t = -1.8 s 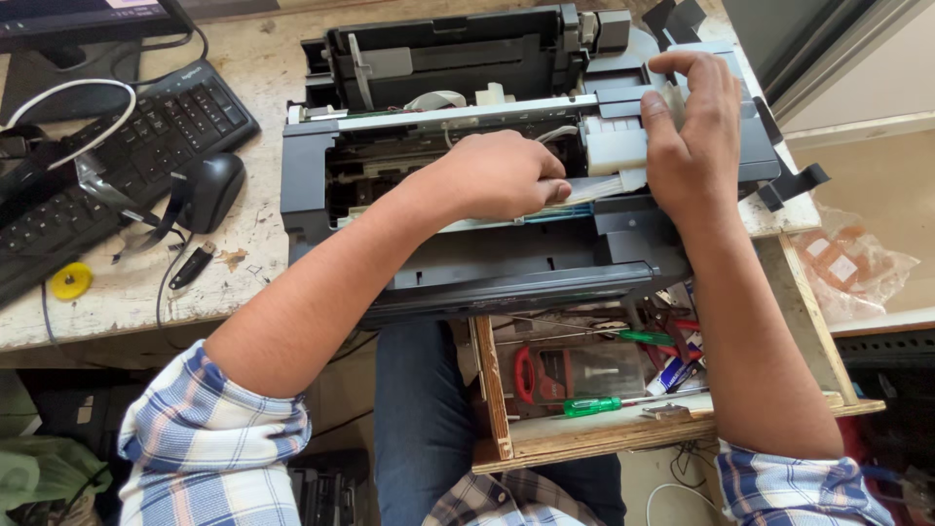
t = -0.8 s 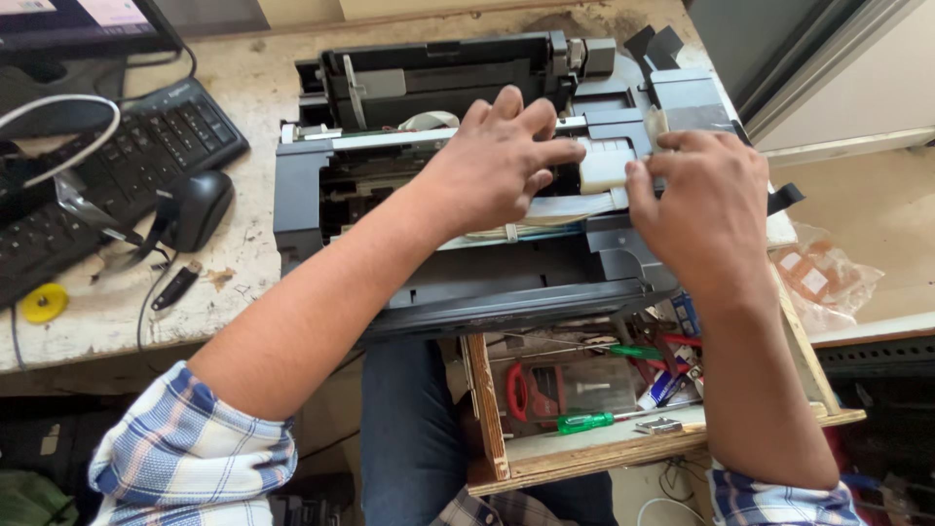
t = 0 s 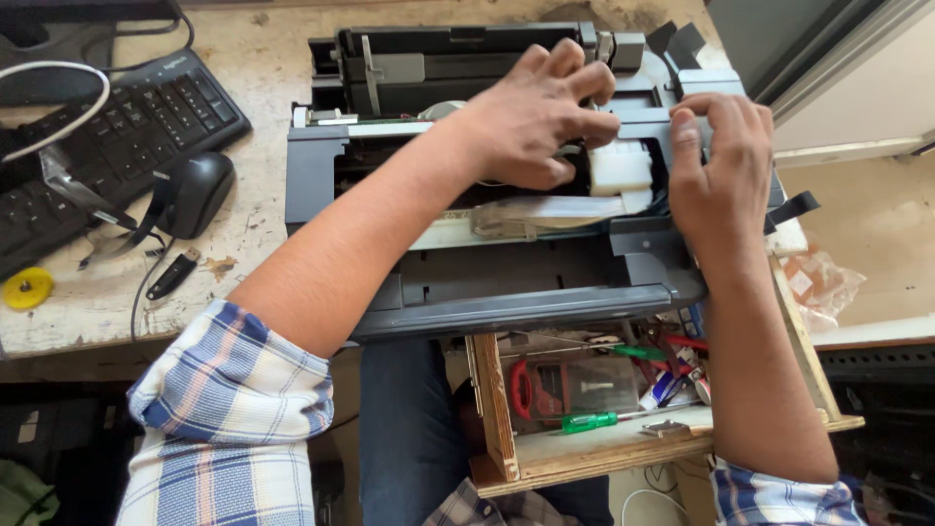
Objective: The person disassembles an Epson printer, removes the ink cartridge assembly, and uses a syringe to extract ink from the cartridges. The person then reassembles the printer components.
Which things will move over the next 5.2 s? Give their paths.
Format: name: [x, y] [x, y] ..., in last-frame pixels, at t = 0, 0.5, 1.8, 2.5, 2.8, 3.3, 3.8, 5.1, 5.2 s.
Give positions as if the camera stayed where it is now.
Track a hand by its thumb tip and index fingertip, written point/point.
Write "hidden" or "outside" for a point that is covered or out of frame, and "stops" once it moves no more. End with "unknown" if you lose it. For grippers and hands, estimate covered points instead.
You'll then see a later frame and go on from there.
white plastic cartridge cover: [619, 167] [604, 192] [504, 163] [513, 177] stops
print head carriage with ink cartridges: [619, 180] [599, 198] [503, 178] [513, 193] stops
left hand: [552, 168]/[587, 150] [578, 196]/[648, 166] [545, 125]/[523, 82] [511, 226]/[483, 151] [489, 230]/[473, 202] [481, 237]/[465, 217] [487, 236]/[462, 213] [512, 244]/[473, 201] [516, 246]/[474, 202]
right hand: [688, 120]/[684, 121] [703, 109]/[692, 110] [654, 132]/[656, 120] [637, 196]/[650, 197] [608, 319]/[649, 319] [683, 348]/[681, 340] [620, 321]/[621, 294] [726, 64]/[743, 1] [710, 66]/[724, 5]

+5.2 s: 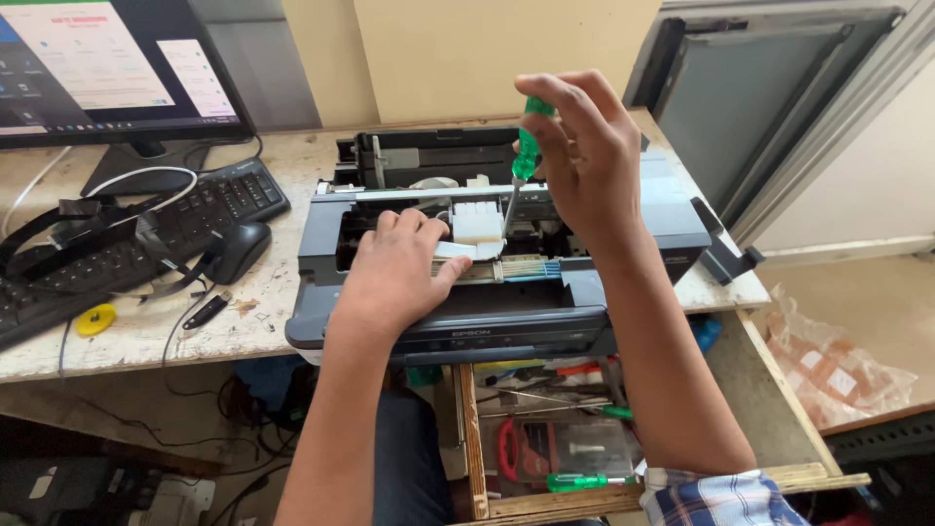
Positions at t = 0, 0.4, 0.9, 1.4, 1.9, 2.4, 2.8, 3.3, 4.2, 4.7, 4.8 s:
green-handled screwdriver: [526, 156] [529, 164] [526, 162] [511, 169] [527, 169] [520, 167] [522, 178] [532, 176] [533, 169] [576, 129] [579, 130]
left hand: [466, 261]/[438, 234] [467, 266]/[441, 238] [466, 267]/[442, 236] [467, 270]/[440, 237] [473, 257]/[441, 233] [514, 200]/[522, 201] [535, 216]/[505, 220] [503, 247]/[507, 228] [509, 253]/[501, 244] [303, 229]/[309, 215] [229, 258]/[232, 256]
right hand: [528, 110]/[520, 79] [527, 111]/[523, 83] [499, 133]/[522, 77] [505, 143]/[505, 101] [542, 122]/[540, 105] [525, 123]/[520, 93] [499, 146]/[543, 105] [533, 121]/[545, 97] [537, 137]/[553, 98] [591, 101]/[652, 56] [588, 97]/[647, 65]

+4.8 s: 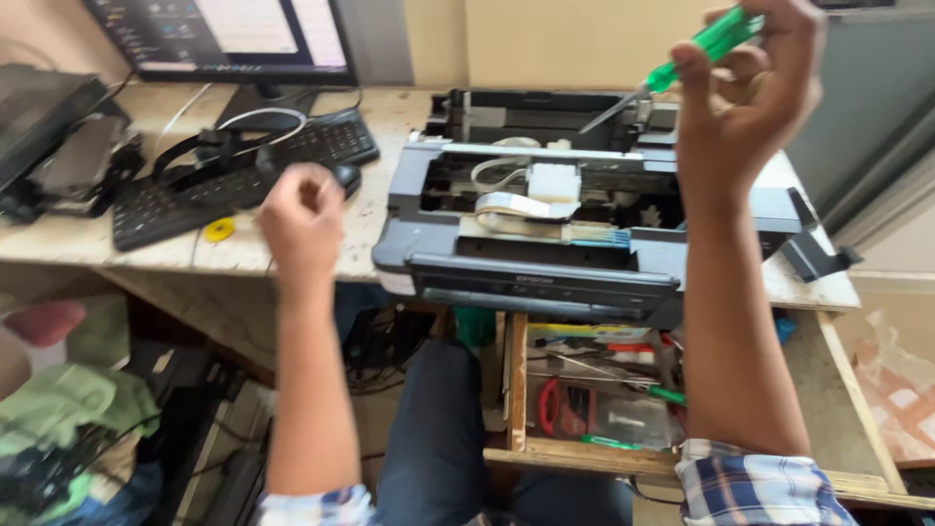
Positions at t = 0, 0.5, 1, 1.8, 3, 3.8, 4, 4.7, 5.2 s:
green-handled screwdriver: [665, 76] [687, 70] [685, 110] [665, 182] [673, 191] stops
left hand: [328, 183]/[330, 182] [323, 227]/[318, 217] [561, 241]/[553, 172] [554, 212]/[559, 208] [565, 222]/[551, 226] [562, 224]/[543, 218] [556, 223]/[545, 229] [553, 216]/[543, 210] [571, 214]/[558, 211]
right hand: [678, 40]/[750, 6] [713, 46]/outside [621, 124]/[651, 89] [598, 207]/[605, 172] [601, 207]/[621, 183] [598, 214]/[615, 185] [597, 213]/[614, 185] [602, 209]/[617, 182] [603, 205]/[617, 183]

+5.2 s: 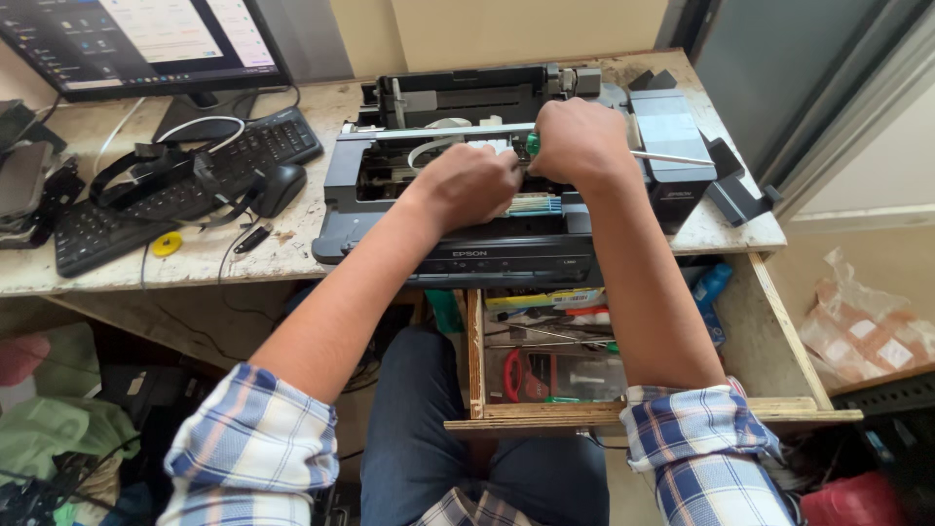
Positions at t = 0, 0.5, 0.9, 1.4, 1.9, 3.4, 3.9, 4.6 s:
white plastic cartridge cover: [494, 149] [499, 164] [422, 79] [275, 237] [262, 222] [255, 232] stops
green-handled screwdriver: [602, 152] [604, 154] [603, 157] [606, 150] [614, 151] [718, 211] [701, 216] [701, 216]
left hand: [507, 183]/[494, 181] [510, 198]/[495, 149] [429, 87]/[416, 57] [289, 246]/[245, 216] [273, 200]/[249, 172] [501, 206]/[480, 168] [500, 179]/[490, 176] [503, 185]/[505, 180]
right hand: [538, 171]/[551, 149] [537, 182]/[554, 150] [534, 182]/[552, 157] [530, 177]/[555, 152] [528, 171]/[563, 151] [711, 165]/[711, 161] [665, 61]/[682, 59] [537, 114]/[547, 93]

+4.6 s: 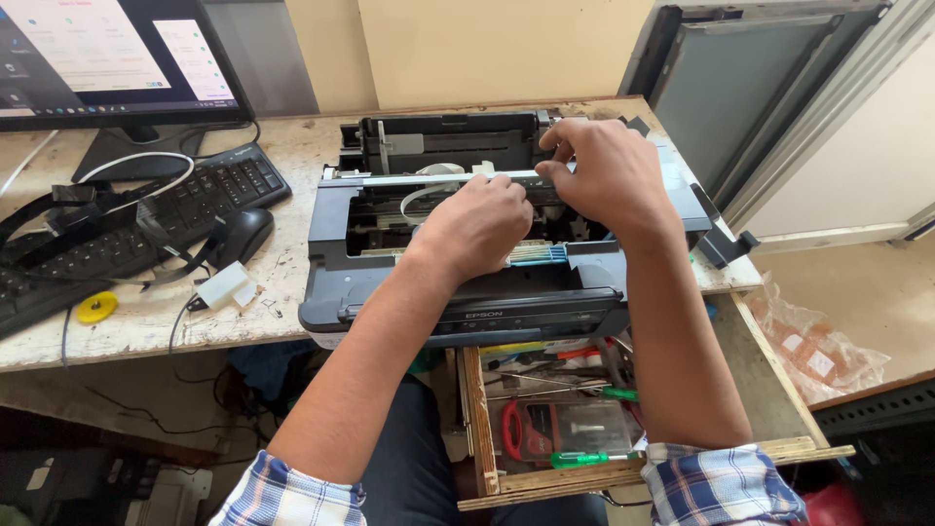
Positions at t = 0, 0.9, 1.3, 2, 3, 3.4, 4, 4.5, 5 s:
left hand: [504, 236]/[506, 231] [470, 251]/[479, 234] [507, 229]/[496, 217] [498, 213]/[481, 207] [495, 187]/[482, 178] [475, 185]/[469, 188] [494, 146]/[490, 170] [504, 206]/[494, 223] [497, 200]/[482, 223]
right hand: [542, 169]/[549, 149] [536, 212]/[513, 183] [510, 243]/[516, 213] [523, 189]/[510, 179] [507, 224]/[511, 199] [521, 200]/[507, 186] [522, 203]/[507, 190] [515, 201]/[509, 193] [682, 164]/[687, 150]

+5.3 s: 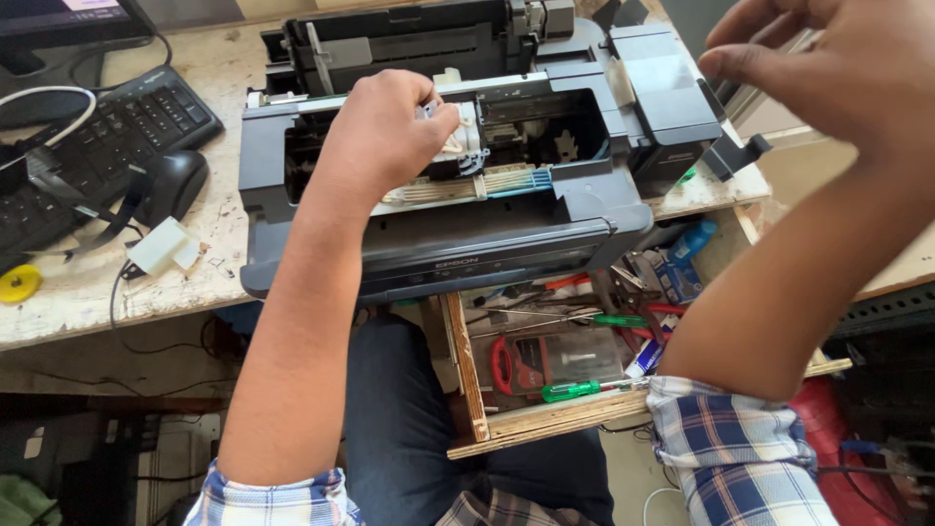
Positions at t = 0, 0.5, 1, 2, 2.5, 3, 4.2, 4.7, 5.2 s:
long thin green-handled screwdriver: [576, 317] hidden hidden [577, 321] outside outside outside outside outside
left hand: [454, 110]/[435, 118] [453, 111]/[432, 116] [450, 105]/[435, 106] [452, 116]/[431, 115] [469, 129]/[439, 145] [456, 118]/[435, 123] [458, 138]/[442, 141] [456, 142]/[449, 138] [455, 148]/[445, 139]
right hand: [716, 59]/[723, 49] [542, 337]/[546, 332] [569, 306]/[557, 293] [614, 324]/[605, 316] outside outside outside/[493, 1] outside outside/[486, 6]

